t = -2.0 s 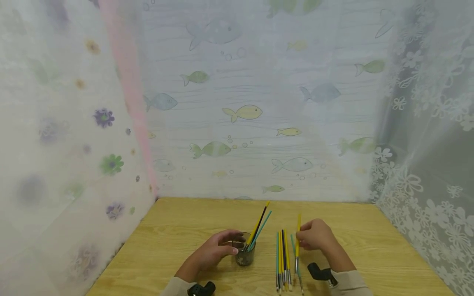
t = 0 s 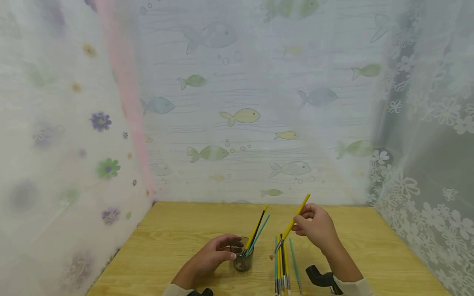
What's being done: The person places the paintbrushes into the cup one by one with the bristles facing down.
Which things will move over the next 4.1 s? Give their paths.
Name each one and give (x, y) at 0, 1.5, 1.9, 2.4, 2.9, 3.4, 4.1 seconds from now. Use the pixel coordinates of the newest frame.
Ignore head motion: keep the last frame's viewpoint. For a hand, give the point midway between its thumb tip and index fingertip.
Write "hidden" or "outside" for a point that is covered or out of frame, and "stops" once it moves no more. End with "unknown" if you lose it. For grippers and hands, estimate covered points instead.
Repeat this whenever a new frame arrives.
thick yellow paintbrush: (290, 226) (272, 224) (269, 227) (264, 231) (259, 237) stops
right hand: (293, 215) (276, 216) (272, 218) (266, 222) (260, 229) (258, 231) (264, 226)

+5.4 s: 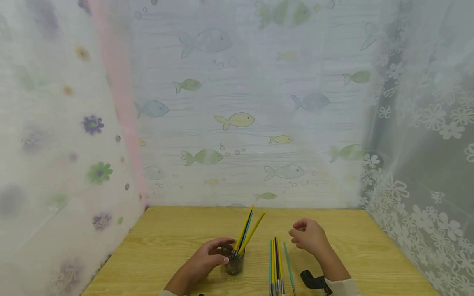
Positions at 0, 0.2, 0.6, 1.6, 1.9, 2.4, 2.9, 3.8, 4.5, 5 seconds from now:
thin teal paintbrush: (290, 268) (290, 268) (290, 268) (290, 268) (289, 268) (289, 268) (293, 271) (302, 269) (296, 254) (285, 238)
right hand: (289, 230) (291, 232) (292, 237) (284, 256) (283, 258) (284, 258) (288, 261) (296, 254) (305, 239) (292, 227)

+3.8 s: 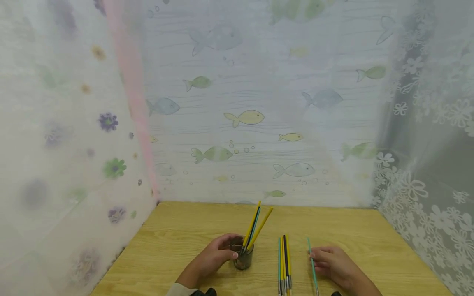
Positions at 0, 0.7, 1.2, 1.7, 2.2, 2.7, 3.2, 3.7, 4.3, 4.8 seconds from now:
thin teal paintbrush: (313, 267) (307, 252) (296, 235) (285, 220) (274, 222) (264, 230) (258, 238) stops
right hand: (306, 253) (315, 238) (302, 225) (292, 212) (282, 213) (270, 222) (261, 231) (257, 236) (265, 228) (278, 222)

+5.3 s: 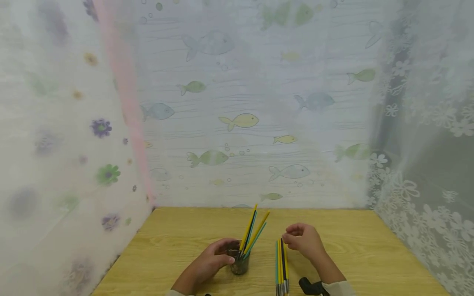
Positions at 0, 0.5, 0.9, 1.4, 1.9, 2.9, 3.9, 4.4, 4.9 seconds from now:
yellow paintbrush: (287, 267) (287, 267) (286, 267) (285, 267) (286, 268) (288, 267) (295, 254) (293, 241) (295, 230)
right hand: (282, 234) (285, 250) (282, 255) (279, 257) (279, 257) (283, 256) (293, 234) (294, 228) (299, 217)

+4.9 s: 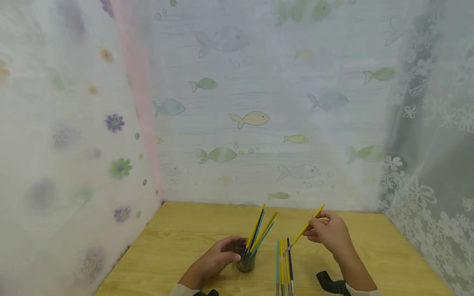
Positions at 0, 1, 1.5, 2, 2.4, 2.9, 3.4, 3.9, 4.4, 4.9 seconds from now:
yellow paintbrush: (303, 231) (288, 221) (276, 227) (265, 237) (262, 240) stops
right hand: (307, 218) (293, 211) (280, 217) (269, 228) (264, 233) (265, 231) (276, 224) (289, 227) (298, 238) (299, 247)

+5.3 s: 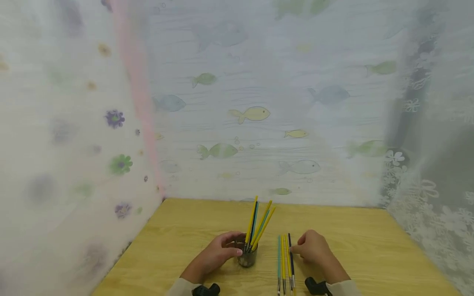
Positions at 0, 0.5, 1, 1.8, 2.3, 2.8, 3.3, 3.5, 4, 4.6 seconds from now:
dark navy paintbrush: (292, 262) (292, 263) (300, 263) (301, 261) (303, 252) (301, 246) (300, 240) (299, 237) (294, 226) (289, 220)
right hand: (291, 248) (290, 253) (295, 251) (296, 246) (298, 235) (300, 228) (302, 221) (303, 217) (301, 210) (296, 208)

